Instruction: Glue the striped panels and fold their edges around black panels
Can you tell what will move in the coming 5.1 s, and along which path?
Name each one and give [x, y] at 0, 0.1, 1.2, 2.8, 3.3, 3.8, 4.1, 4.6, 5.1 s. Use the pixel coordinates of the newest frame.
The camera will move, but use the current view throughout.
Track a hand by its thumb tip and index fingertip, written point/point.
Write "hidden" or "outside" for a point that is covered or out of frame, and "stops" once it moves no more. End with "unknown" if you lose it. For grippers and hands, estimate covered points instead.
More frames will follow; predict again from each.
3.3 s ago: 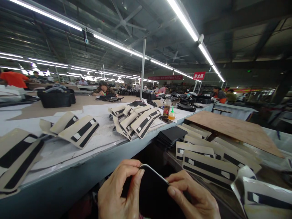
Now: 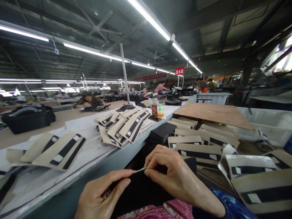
black panel: [146, 190] [145, 191] [146, 184] [159, 196] [154, 193] [150, 196] [146, 201] [139, 190] [143, 182]
beige panel with black stripes: [139, 170] [140, 172] [157, 165] [150, 181] [146, 175] [146, 174] [149, 175] [146, 163] [148, 161]
right hand: [147, 169]/[149, 177] [147, 169]/[150, 179] [154, 181]/[146, 178] [157, 171]/[167, 173] [157, 161]/[164, 164] [157, 165]/[164, 169] [161, 179]/[165, 185] [152, 184]/[145, 171] [156, 177]/[152, 178]

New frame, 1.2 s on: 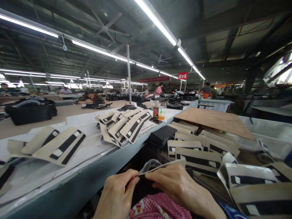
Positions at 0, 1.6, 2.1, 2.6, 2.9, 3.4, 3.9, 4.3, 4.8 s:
black panel: [145, 186] [160, 199] [155, 195] [150, 198] [144, 203] [137, 192] [143, 183] [152, 190] [147, 198]
beige panel with black stripes: [157, 168] [151, 183] [147, 176] [147, 176] [148, 178] [146, 165] [148, 162] [152, 160] [151, 167]
right hand: [154, 184]/[146, 180] [159, 174]/[169, 176] [158, 164]/[166, 168] [158, 167]/[165, 172] [160, 183]/[164, 189] [151, 186]/[145, 173] [156, 180]/[152, 181] [152, 185]/[153, 184] [154, 176]/[158, 175]

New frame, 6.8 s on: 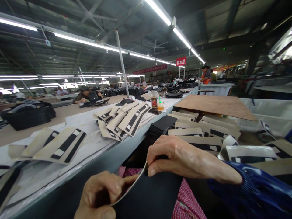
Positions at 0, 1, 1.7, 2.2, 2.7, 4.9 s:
black panel: [153, 195] [144, 188] [148, 182] [147, 183] [145, 173] [156, 178]
beige panel with black stripes: [138, 177] [136, 172] [142, 159] [142, 163] [145, 156] [153, 148]
left hand: [108, 212]/[112, 196] [123, 190]/[128, 170] [135, 171]/[143, 160] [139, 165]/[139, 171] [134, 158]/[139, 159] [138, 176]/[142, 165]
right hand: [145, 174]/[149, 172] [145, 160]/[147, 164] [146, 153]/[149, 156] [147, 156]/[151, 162] [161, 170]/[146, 158] [162, 143]/[164, 153]

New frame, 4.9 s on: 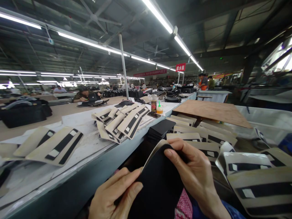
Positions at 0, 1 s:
left hand: [139, 180]/[142, 169] [150, 175]/[150, 165]
right hand: [164, 148]/[165, 157] [159, 152]/[163, 162]

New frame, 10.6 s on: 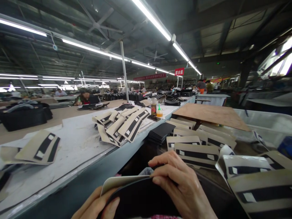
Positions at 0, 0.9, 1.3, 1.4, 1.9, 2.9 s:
beige panel with black stripes: [122, 181] [125, 184] [130, 167] [129, 166] [132, 170] [126, 176]
black panel: [139, 198] [146, 203] [142, 188] [139, 188] [134, 194] [124, 204]
right hand: [152, 172]/[153, 182] [149, 179]/[149, 191] [150, 168]/[149, 175] [151, 167]/[149, 175] [152, 174]/[152, 183] unknown

